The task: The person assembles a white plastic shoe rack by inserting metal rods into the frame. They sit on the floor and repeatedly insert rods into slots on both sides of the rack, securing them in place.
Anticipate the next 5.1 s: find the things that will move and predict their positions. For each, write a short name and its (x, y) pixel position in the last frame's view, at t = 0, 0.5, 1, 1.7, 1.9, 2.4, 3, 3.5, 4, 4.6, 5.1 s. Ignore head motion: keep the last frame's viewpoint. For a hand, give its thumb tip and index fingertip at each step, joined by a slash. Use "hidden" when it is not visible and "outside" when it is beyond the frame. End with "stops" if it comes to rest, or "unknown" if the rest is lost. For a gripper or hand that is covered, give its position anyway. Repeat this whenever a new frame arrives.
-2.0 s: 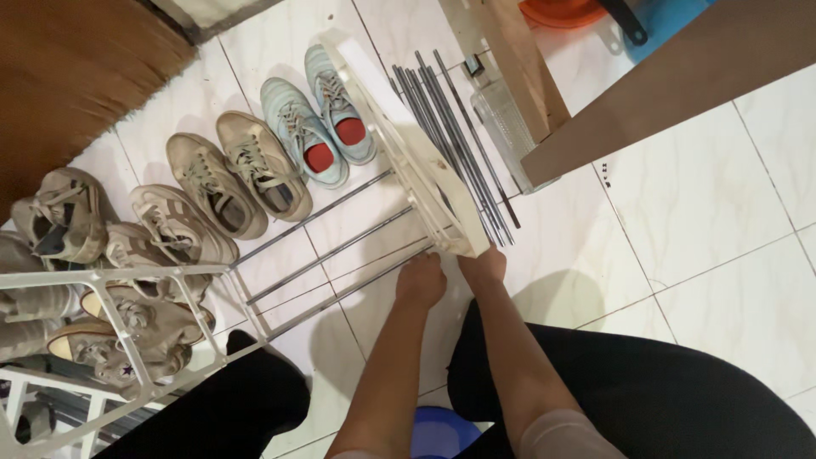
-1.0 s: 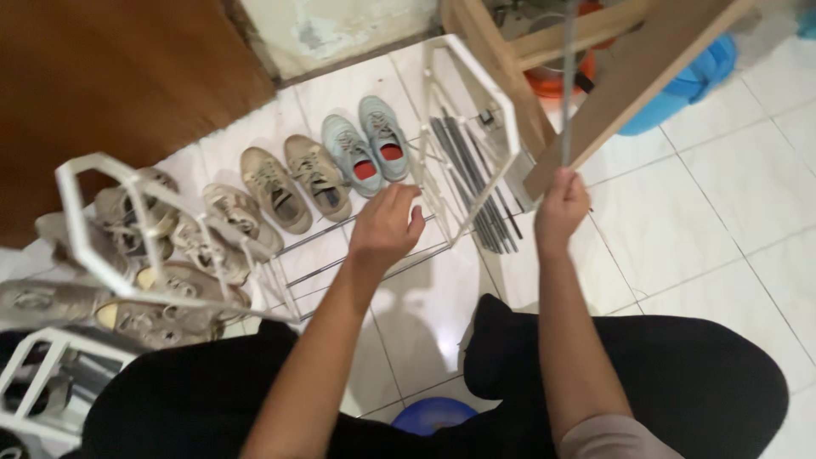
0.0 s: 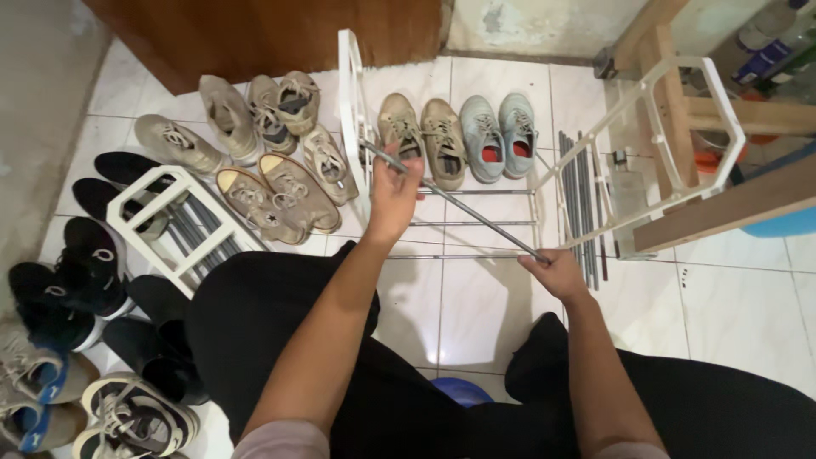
metal rod: (456, 204) (466, 203) (508, 253) (495, 219) (494, 220) (503, 219) (496, 218) (486, 226) (472, 228) (467, 227) (475, 235)
left hand: (416, 165)/(400, 146) (449, 178)/(447, 177) (370, 245)/(356, 236) (379, 223)/(369, 226) (377, 228)/(373, 220) (374, 235)/(371, 224) (380, 231)/(373, 221) (374, 231)/(368, 219) (372, 233)/(366, 223) (365, 238)/(364, 225) (377, 236)/(375, 225)
right hand: (523, 260)/(546, 276) (485, 225)/(488, 219) (458, 232)/(457, 235) (443, 226)/(443, 229) (441, 221)/(441, 223) (447, 224)/(444, 224) (444, 223)/(445, 225) (428, 227)/(436, 227) (422, 227)/(427, 234) (403, 236)/(410, 232) (408, 230)/(415, 238)

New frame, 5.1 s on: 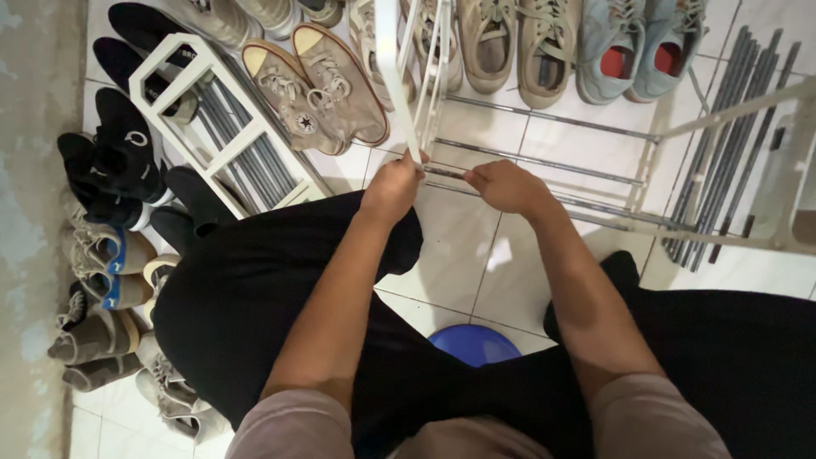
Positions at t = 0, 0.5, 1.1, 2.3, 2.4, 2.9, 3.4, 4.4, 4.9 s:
white plastic shoe rack frame: (535, 153) (535, 156) (536, 157) (536, 154) (535, 157) (552, 162) (562, 163) (554, 172) (560, 171)
metal rod: (555, 198) (550, 193) (553, 201) (550, 198) (549, 201) (552, 205) (556, 203) (557, 217) (554, 218)
left hand: (423, 174)/(422, 157) (413, 171)/(409, 150) (418, 179)/(417, 161) (417, 176)/(418, 164) (418, 180)/(418, 167) (427, 180)/(410, 162) (522, 233)/(515, 215) (590, 234)/(614, 225) (586, 233)/(605, 227)
right hand: (464, 175)/(471, 182) (442, 179)/(454, 174) (444, 177)/(455, 188) (434, 173)/(448, 180) (437, 173)/(450, 187) (442, 175)/(453, 166) (560, 233)/(554, 226) (681, 259)/(694, 245) (689, 259)/(701, 245)

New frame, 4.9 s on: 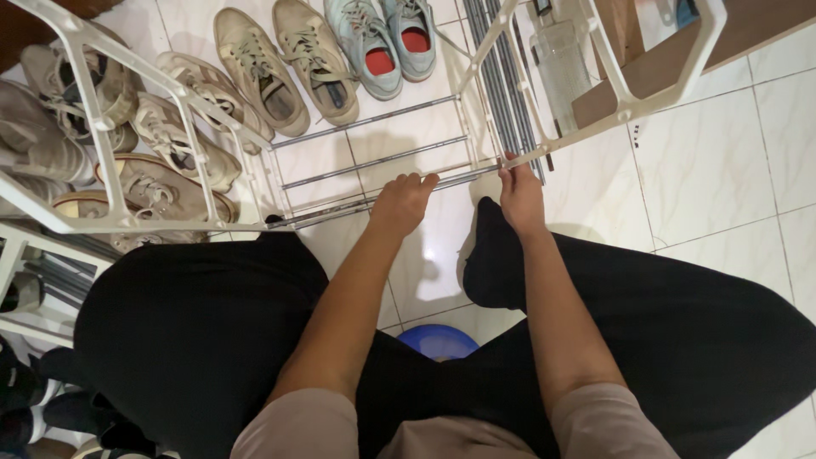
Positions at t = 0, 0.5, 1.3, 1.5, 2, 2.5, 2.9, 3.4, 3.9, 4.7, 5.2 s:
white plastic shoe rack frame: (372, 156) (372, 155) (367, 151) (366, 150) (366, 150) (366, 149) (362, 150) (372, 151) (373, 148) (372, 147) (348, 150)
metal rod: (389, 195) (389, 196) (382, 194) (379, 195) (376, 194) (374, 192) (369, 195) (386, 195) (384, 191) (383, 189) (362, 190)
left hand: (420, 194)/(431, 180) (422, 193)/(432, 180) (468, 178)/(487, 160) (466, 175)/(489, 158) (470, 180)/(482, 165) (471, 172)/(479, 161) (469, 170)/(479, 159) (428, 185)/(423, 182) (409, 189)/(412, 181) (409, 188)/(411, 182) (462, 218)/(462, 212)
right hand: (504, 170)/(507, 154) (504, 169)/(507, 155) (493, 166)/(500, 149) (493, 166)/(499, 151) (493, 166)/(498, 151) (487, 169)/(493, 151) (489, 172)/(494, 147) (486, 182)/(506, 167) (471, 161)/(503, 148) (474, 158)/(500, 144) (511, 182)/(512, 175)

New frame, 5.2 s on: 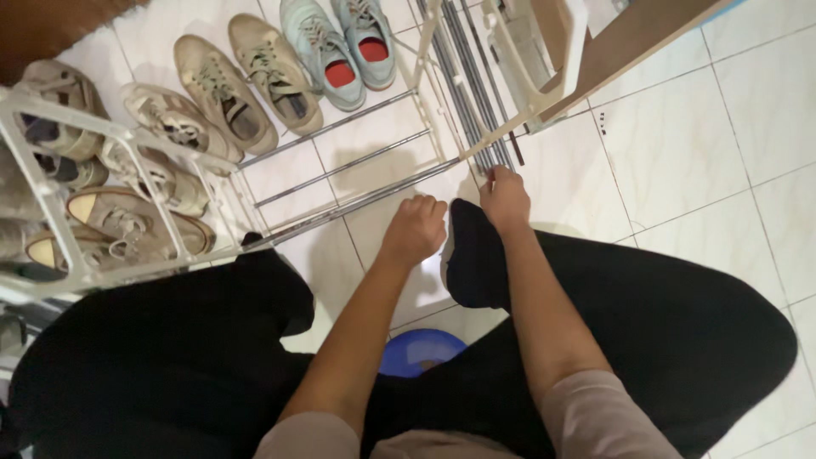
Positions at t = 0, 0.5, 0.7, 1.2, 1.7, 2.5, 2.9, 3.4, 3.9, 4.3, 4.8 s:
white plastic shoe rack frame: (342, 166) (342, 166) (342, 166) (342, 166) (342, 166) (342, 166) (342, 166) (342, 166) (342, 166) (320, 164) (346, 159)
metal rod: hidden hidden hidden (448, 86) (483, 65) outside (126, 80) (156, 112) (333, 185) (339, 172) (309, 178)
left hand: (441, 222)/(440, 217) (451, 194)/(447, 190) (464, 183)/(466, 171) (458, 165)/(458, 137) (477, 148)/(474, 126) (382, 200)/(359, 152) (252, 150)/(201, 104) (292, 166)/(286, 158) (268, 269)/(254, 262) (189, 248)/(186, 240) (234, 208)/(218, 198)
right hand: (490, 182)/(491, 175) (476, 180)/(481, 175) (457, 163)/(467, 154) (462, 171)/(466, 168) (478, 146)/(479, 141) (499, 130)/(493, 116) (391, 197)/(384, 194) (294, 204)/(284, 179) (326, 188)/(335, 182) (324, 178)/(321, 168) (298, 177)/(297, 170)

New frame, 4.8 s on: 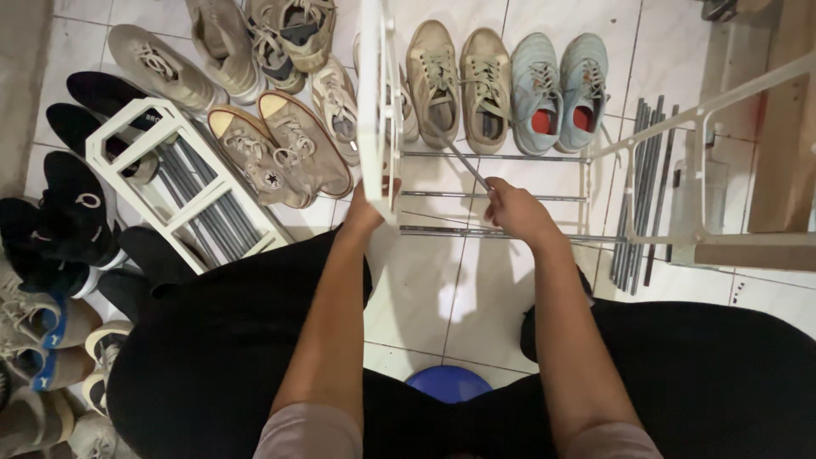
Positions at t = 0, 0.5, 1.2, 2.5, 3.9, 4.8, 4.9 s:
metal rod: (497, 198) (545, 214) (529, 190) (515, 196) (516, 183) (506, 186) (506, 186)
left hand: (399, 184)/(387, 167) (399, 180)/(399, 179) (394, 181)/(400, 184) (387, 184)/(395, 189) (390, 179)/(391, 205) (385, 177)/(384, 193) (385, 176)/(386, 193)
right hand: (493, 193)/(487, 185) (476, 201)/(480, 201) (484, 189)/(478, 183) (457, 190)/(469, 196) (435, 188)/(444, 181) (420, 191)/(428, 185) (416, 191)/(428, 187)

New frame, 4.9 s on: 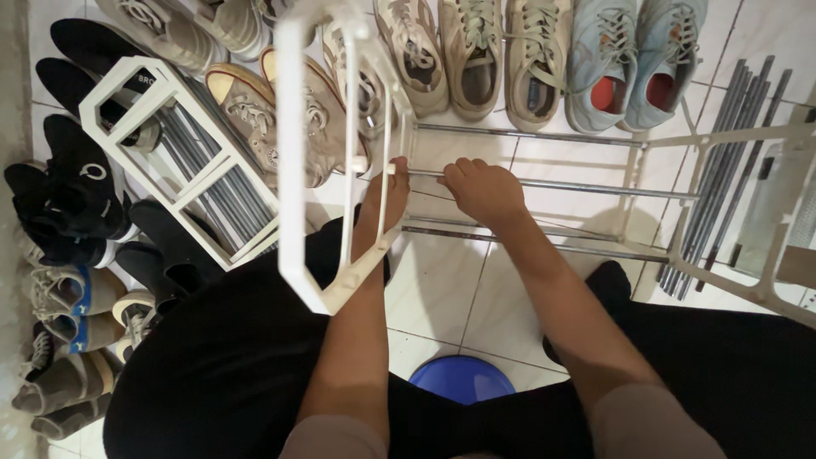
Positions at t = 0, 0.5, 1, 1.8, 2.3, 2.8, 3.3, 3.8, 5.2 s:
white plastic shoe rack frame: (523, 176) (523, 177) (517, 177) (529, 172) (540, 187) (544, 186) (543, 183) (551, 193) (536, 197)
metal rod: (551, 184) (550, 192) (545, 183) (542, 184) (563, 193) (568, 200) (563, 197) (562, 198) (523, 190)
left hand: (404, 159)/(405, 177) (404, 164)/(405, 189) (396, 171)/(407, 173) (378, 204)/(367, 202) (434, 185)/(404, 156) (417, 171)/(415, 148) (417, 179)/(413, 146) (446, 180)/(417, 146) (606, 218)/(617, 209)
right hand: (440, 183)/(454, 178) (433, 172)/(449, 186) (439, 182)/(451, 178) (445, 172)/(458, 168) (477, 182)/(488, 178) (472, 184)/(486, 178) (464, 169)/(476, 187) (481, 183)/(499, 159) (718, 261)/(710, 263)

